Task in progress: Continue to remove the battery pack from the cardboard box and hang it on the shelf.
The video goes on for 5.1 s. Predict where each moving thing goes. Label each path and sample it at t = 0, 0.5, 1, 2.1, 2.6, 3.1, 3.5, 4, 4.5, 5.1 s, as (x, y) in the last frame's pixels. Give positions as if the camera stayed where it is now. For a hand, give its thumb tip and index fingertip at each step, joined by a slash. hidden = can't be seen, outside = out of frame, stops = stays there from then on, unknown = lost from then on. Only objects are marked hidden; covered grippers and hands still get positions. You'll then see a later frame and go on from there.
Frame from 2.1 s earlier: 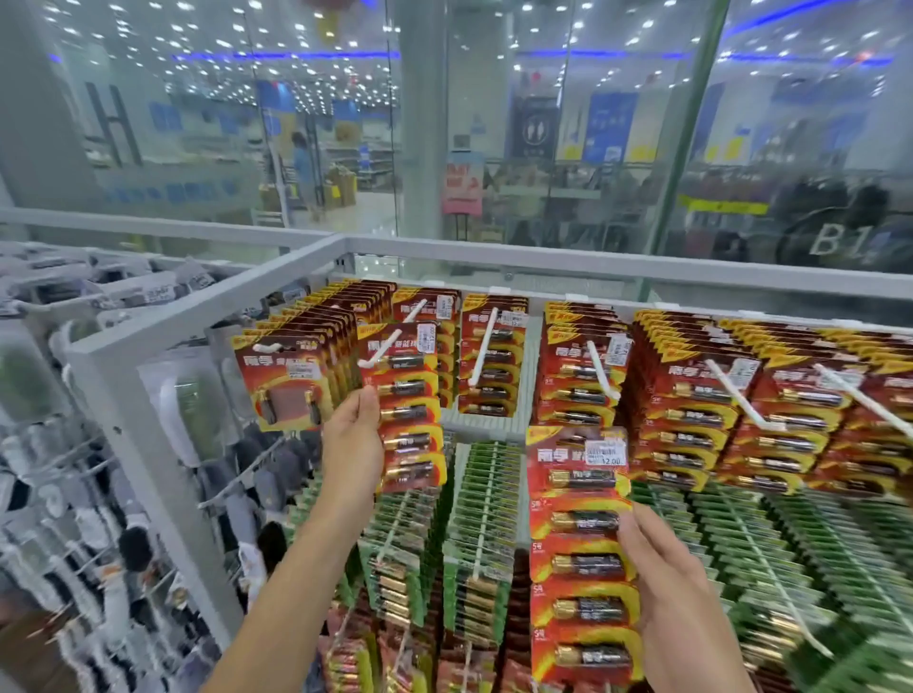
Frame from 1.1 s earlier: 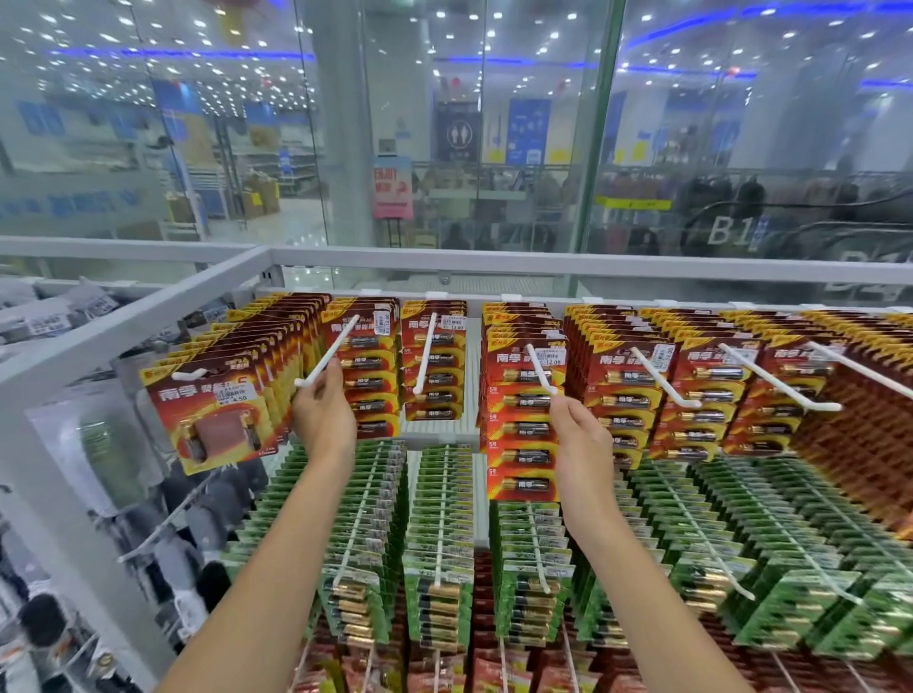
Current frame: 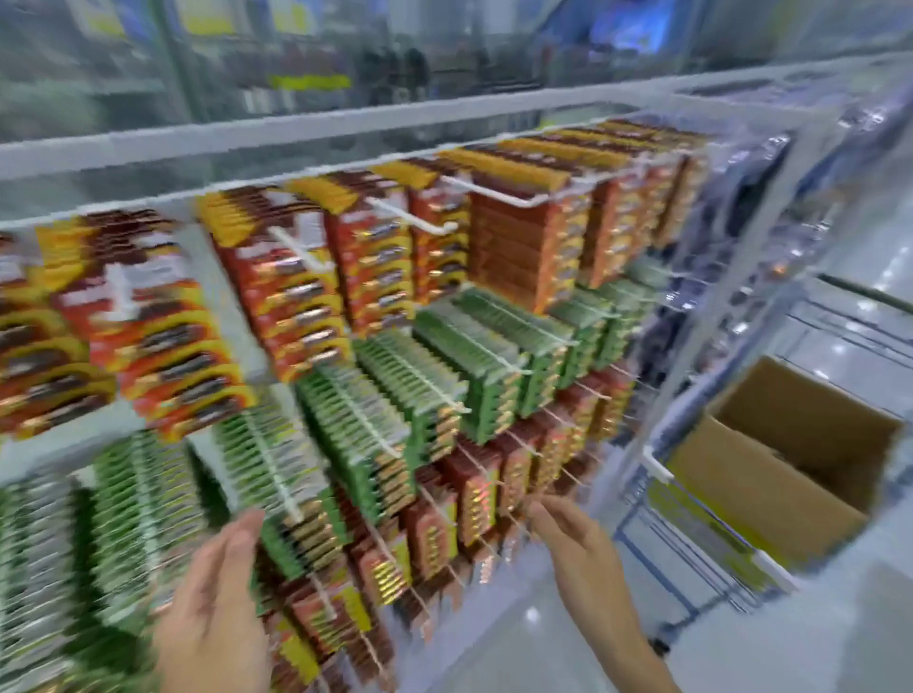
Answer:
red and yellow battery pack: hidden hidden hidden hidden hidden (710, 492) (705, 491) (711, 489) (766, 452) (735, 395)
right hand: (542, 504)/(531, 505) (814, 562)/(811, 559) outside (881, 445)/(870, 444) (866, 446)/(856, 447) (860, 448)/(851, 452) (858, 459)/(852, 461) (860, 459)/(855, 461) (864, 435)/(856, 436) (711, 497)/(709, 485)

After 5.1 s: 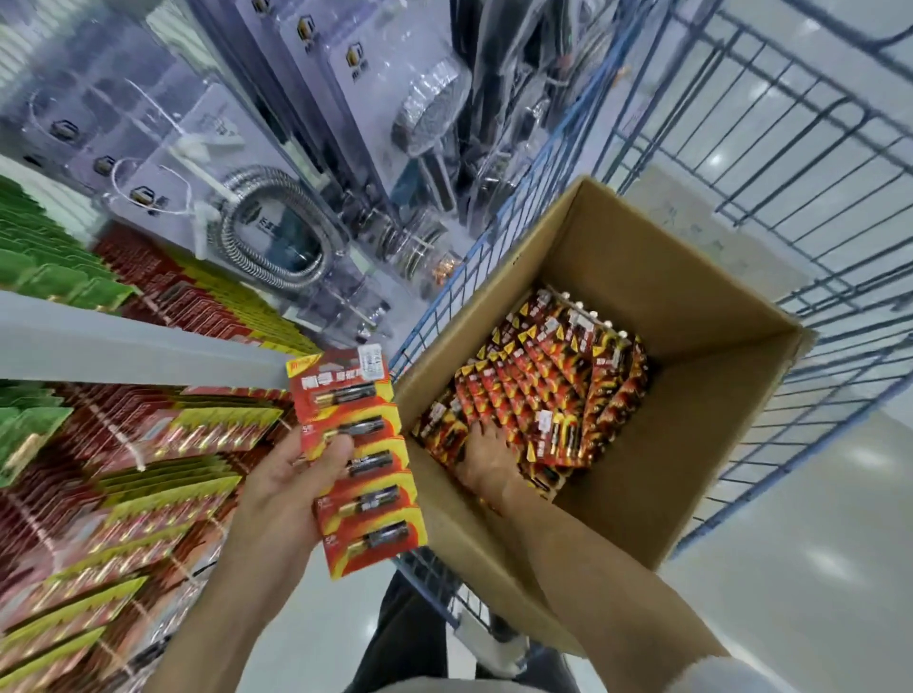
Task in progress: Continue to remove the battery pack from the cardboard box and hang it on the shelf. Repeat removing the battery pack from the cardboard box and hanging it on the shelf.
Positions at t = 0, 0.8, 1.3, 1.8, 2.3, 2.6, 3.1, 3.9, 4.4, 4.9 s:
red and yellow battery pack: (357, 460) (361, 473) outside hidden hidden hidden hidden hidden hidden hidden
red and yellow battery pack: (485, 421) (564, 472) outside hidden hidden hidden hidden hidden hidden hidden
left hand: (349, 447)/(359, 417) (360, 494)/(376, 434) outside unknown
right hand: (460, 462)/(478, 421) (567, 492)/(581, 444) outside unknown

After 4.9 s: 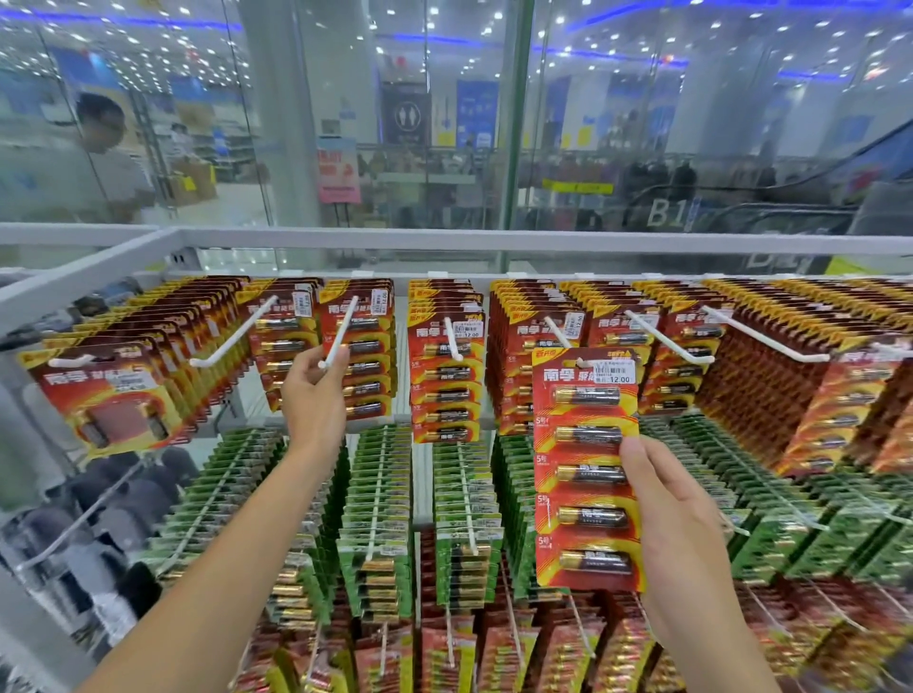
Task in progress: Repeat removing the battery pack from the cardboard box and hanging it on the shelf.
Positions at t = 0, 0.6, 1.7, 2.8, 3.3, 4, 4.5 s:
red and yellow battery pack: (588, 470) (552, 404) (540, 377) hidden hidden hidden hidden
left hand: (344, 342)/(336, 347) (343, 346)/(335, 350) (581, 607)/(596, 603) outside outside outside outside
right hand: (627, 439)/(594, 444) (585, 379)/(552, 390) outside outside outside outside outside

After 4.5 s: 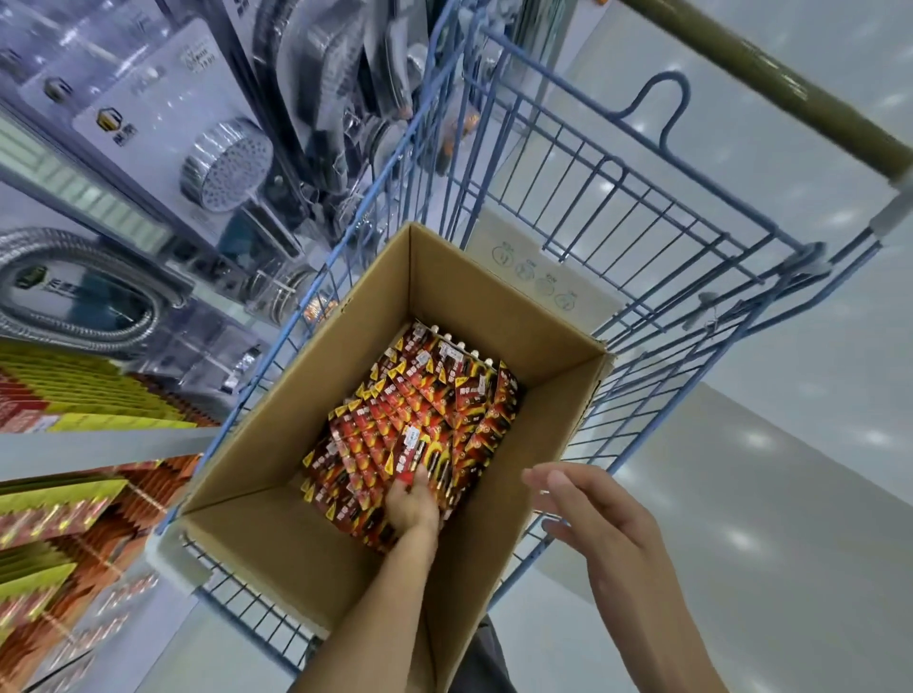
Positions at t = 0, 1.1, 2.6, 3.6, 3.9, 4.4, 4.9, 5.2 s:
red and yellow battery pack: (425, 462) (312, 488) (281, 485) outside hidden hidden hidden hidden
red and yellow battery pack: hidden (452, 381) (418, 403) outside hidden hidden hidden hidden
left hand: (425, 470)/(414, 479) (279, 464)/(301, 454) (273, 483)/(279, 446) outside unknown
right hand: (552, 473)/(523, 475) (460, 404)/(455, 392) (393, 427)/(432, 393) outside unknown

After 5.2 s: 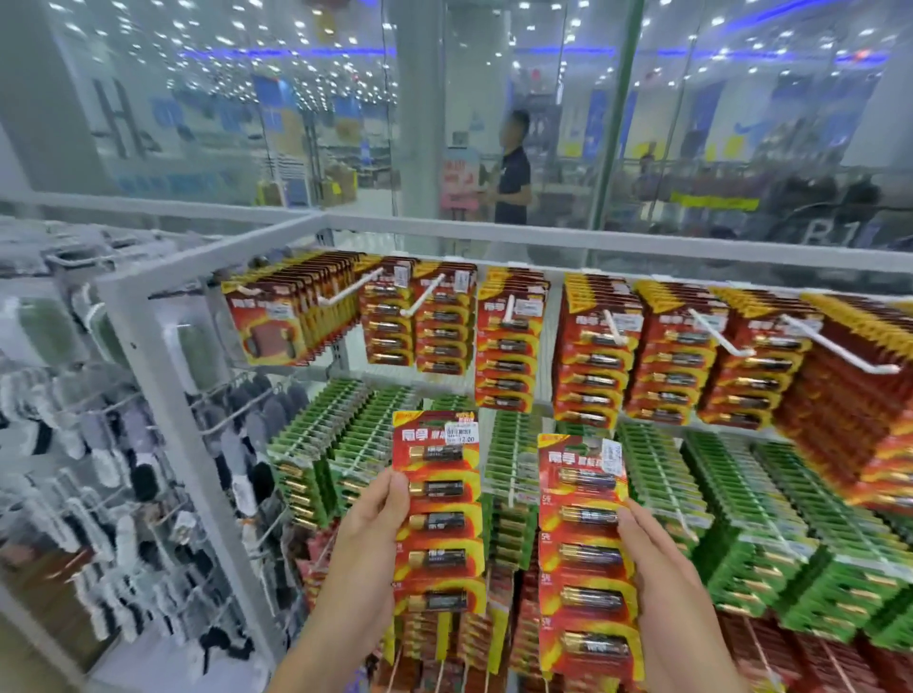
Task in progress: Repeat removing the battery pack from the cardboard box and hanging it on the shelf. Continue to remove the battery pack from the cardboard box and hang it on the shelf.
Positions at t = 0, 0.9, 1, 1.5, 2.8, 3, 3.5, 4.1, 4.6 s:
red and yellow battery pack: (437, 513) (392, 389) (395, 385) (421, 354) (432, 323) (435, 320) hidden hidden hidden
red and yellow battery pack: (588, 557) (551, 497) (549, 497) (569, 481) (595, 373) (590, 366) (590, 366) hidden hidden
left hand: (405, 473)/(435, 469) (363, 350)/(396, 355) (367, 347)/(400, 352) (400, 321)/(420, 325) (410, 309)/(416, 312) (390, 334)/(400, 336) unknown
right hand: (611, 502)/(603, 491) (570, 451)/(568, 441) (571, 451)/(569, 441) (604, 435)/(594, 424) (630, 374)/(618, 380) (635, 425)/(629, 421) outside unknown

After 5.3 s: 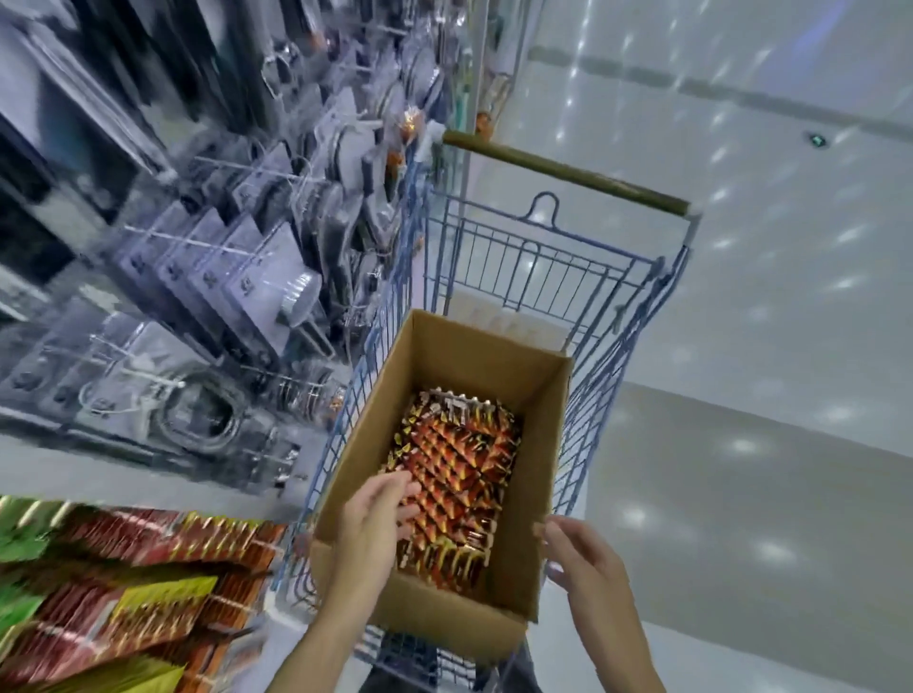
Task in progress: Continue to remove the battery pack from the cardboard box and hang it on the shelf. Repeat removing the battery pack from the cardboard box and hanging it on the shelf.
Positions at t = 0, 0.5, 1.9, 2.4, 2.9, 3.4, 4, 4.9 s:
red and yellow battery pack: hidden (408, 484) hidden hidden (396, 523) (390, 518) (348, 543) hidden
red and yellow battery pack: hidden hidden hidden hidden (474, 443) (470, 437) (485, 472) hidden
left hand: (401, 478)/(413, 476) (418, 492)/(414, 497) unknown
right hand: (543, 517)/(535, 520) (518, 461)/(507, 467) unknown

